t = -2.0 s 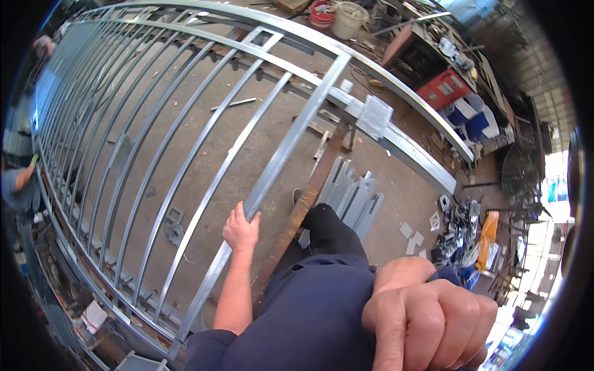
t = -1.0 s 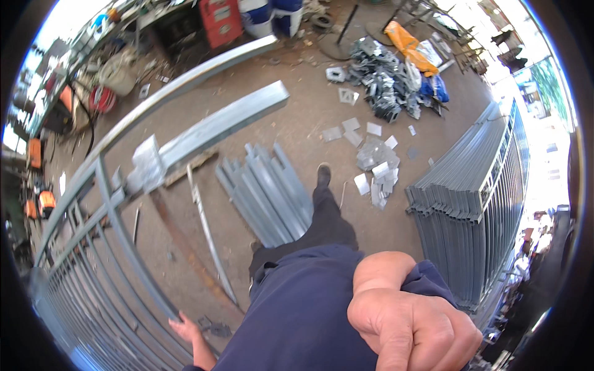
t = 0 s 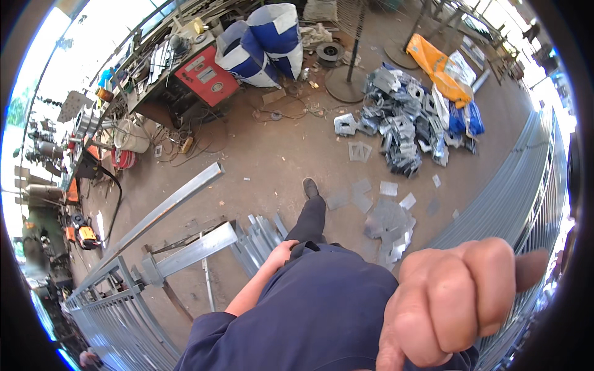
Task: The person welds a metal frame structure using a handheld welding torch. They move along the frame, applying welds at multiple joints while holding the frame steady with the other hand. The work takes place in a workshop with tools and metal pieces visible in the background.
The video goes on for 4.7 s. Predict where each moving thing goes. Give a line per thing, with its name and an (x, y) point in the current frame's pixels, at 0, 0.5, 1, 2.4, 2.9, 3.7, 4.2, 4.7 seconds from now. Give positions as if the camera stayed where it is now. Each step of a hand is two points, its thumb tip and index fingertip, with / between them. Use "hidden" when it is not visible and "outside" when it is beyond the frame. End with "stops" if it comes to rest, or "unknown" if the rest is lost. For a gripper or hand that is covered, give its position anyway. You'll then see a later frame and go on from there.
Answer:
silver welding torch with red-taped handle and black cable: hidden hidden hidden (88, 134) (88, 134) (88, 134) (90, 127) (56, 130)
left hand: (300, 248)/(297, 241) (284, 185)/(281, 184) (258, 159)/(259, 161) (178, 197)/(185, 201) (140, 208)/(147, 210) (104, 201)/(109, 204) (87, 190)/(93, 194) (98, 191)/(104, 194)
right hand: (550, 266)/(498, 337) outside outside (76, 156)/(77, 157) (66, 153)/(68, 154) (99, 127)/(103, 126) (102, 127)/(104, 128) (73, 127)/(75, 126)

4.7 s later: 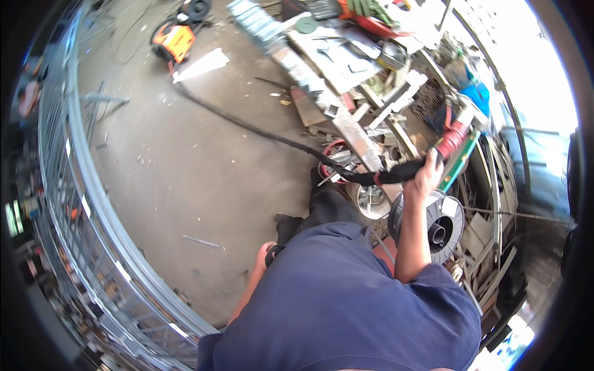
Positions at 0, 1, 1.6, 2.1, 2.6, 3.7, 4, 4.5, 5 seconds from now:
silver welding torch with red-taped handle and black cable: (466, 115) (120, 338) (104, 353) outside outside outside outside outside outside
left hand: (276, 247)/(274, 242) (158, 333)/(147, 325) (122, 342)/(123, 344) (148, 348)/(145, 345) (203, 366)/(191, 360) (254, 358)/(249, 351) outside/(254, 366) outside (226, 353)/(226, 346)
right hand: (434, 150)/(432, 150) (146, 332)/(130, 313) (127, 360)/(120, 355) (155, 367)/(153, 361) outside/(195, 369) outside outside outside outside

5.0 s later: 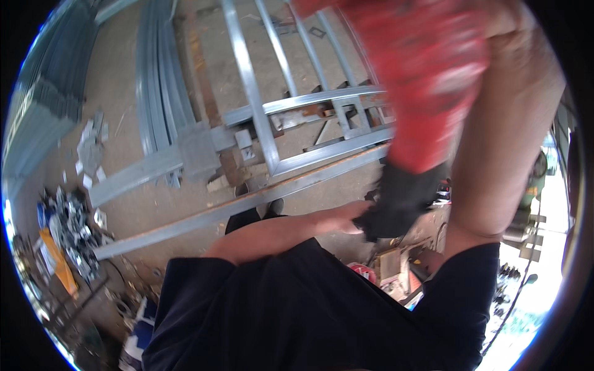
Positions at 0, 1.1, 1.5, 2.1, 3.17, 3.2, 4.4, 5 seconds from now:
silver welding torch with red-taped handle and black cable: (408, 28) (252, 60) (256, 64) (258, 67) (263, 64) (261, 64) (264, 60) (295, 51)
left hand: (382, 228)/(379, 225) (428, 239)/(433, 229) (443, 232)/(451, 223) (454, 237)/(461, 227) (445, 229)/(452, 223) (444, 227)/(451, 221) (438, 239)/(446, 231) (375, 245)/(384, 241)
right hand: outside (246, 68)/(270, 75) (247, 71)/(276, 75) (246, 78)/(279, 77) (250, 75)/(286, 72) (248, 74)/(284, 72) (246, 72)/(290, 73) (280, 62)/(307, 71)

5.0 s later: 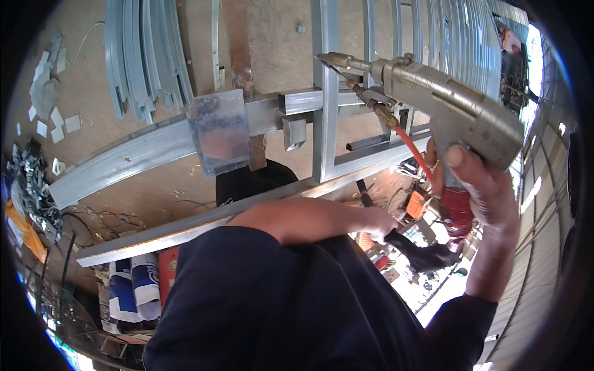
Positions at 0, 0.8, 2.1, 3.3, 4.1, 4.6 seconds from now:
silver welding torch with red-taped handle and black cable: (450, 107) (355, 167) (350, 173) (348, 181) (349, 184) (349, 205)
left hand: (379, 239)/(386, 234) (246, 199)/(243, 189) (244, 200)/(241, 190) (245, 200)/(241, 190) (247, 199)/(241, 190) (238, 191)/(233, 184)
right hand: (448, 147)/(435, 123) (342, 181)/(349, 157) (333, 187)/(353, 153) (332, 195)/(351, 161) (333, 200)/(351, 168) (330, 220)/(359, 188)

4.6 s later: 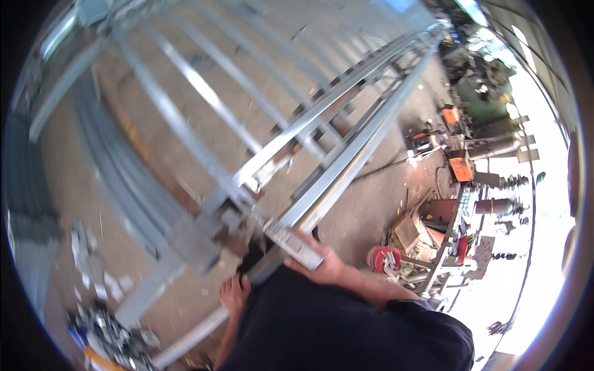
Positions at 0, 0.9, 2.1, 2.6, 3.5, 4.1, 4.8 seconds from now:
silver welding torch with red-taped handle and black cable: (295, 245) (311, 217) (295, 184) (295, 183) (299, 188) (301, 191) (327, 208)
left hand: (245, 278)/(239, 275) (257, 256)/(252, 255) (257, 260)/(253, 262) stops
right hand: (288, 265)/(293, 228) (306, 238)/(305, 206) (293, 198)/(287, 197) (293, 197)/(286, 198) (296, 204)/(290, 202) (299, 206)/(295, 206) (326, 224)/(315, 216)

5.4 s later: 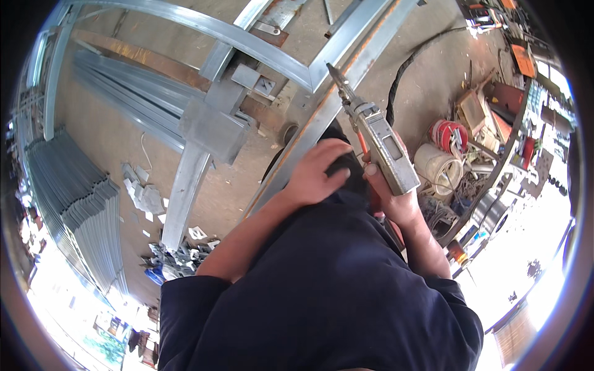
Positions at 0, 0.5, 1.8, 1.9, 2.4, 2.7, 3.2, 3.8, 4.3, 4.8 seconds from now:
silver welding torch with red-taped handle and black cable: (385, 148) (360, 155) (363, 143) (363, 144) (365, 145) (365, 147) (365, 149) hidden hidden hidden
left hand: (346, 174)/(348, 149) (369, 231)/(376, 221) (365, 234)/(373, 223) (368, 232)/(369, 227) (367, 234)/(368, 231) (367, 236)/(368, 232) (366, 237)/(367, 234) (366, 238)/(366, 235) (365, 241)/(366, 238) (365, 243)/(365, 241)
right hand: (366, 172)/(373, 143) (340, 175)/(364, 134) (337, 163)/(351, 134) (337, 162)/(351, 134) (339, 163)/(351, 147) (338, 166)/(353, 141) (337, 169)/(353, 140) unknown

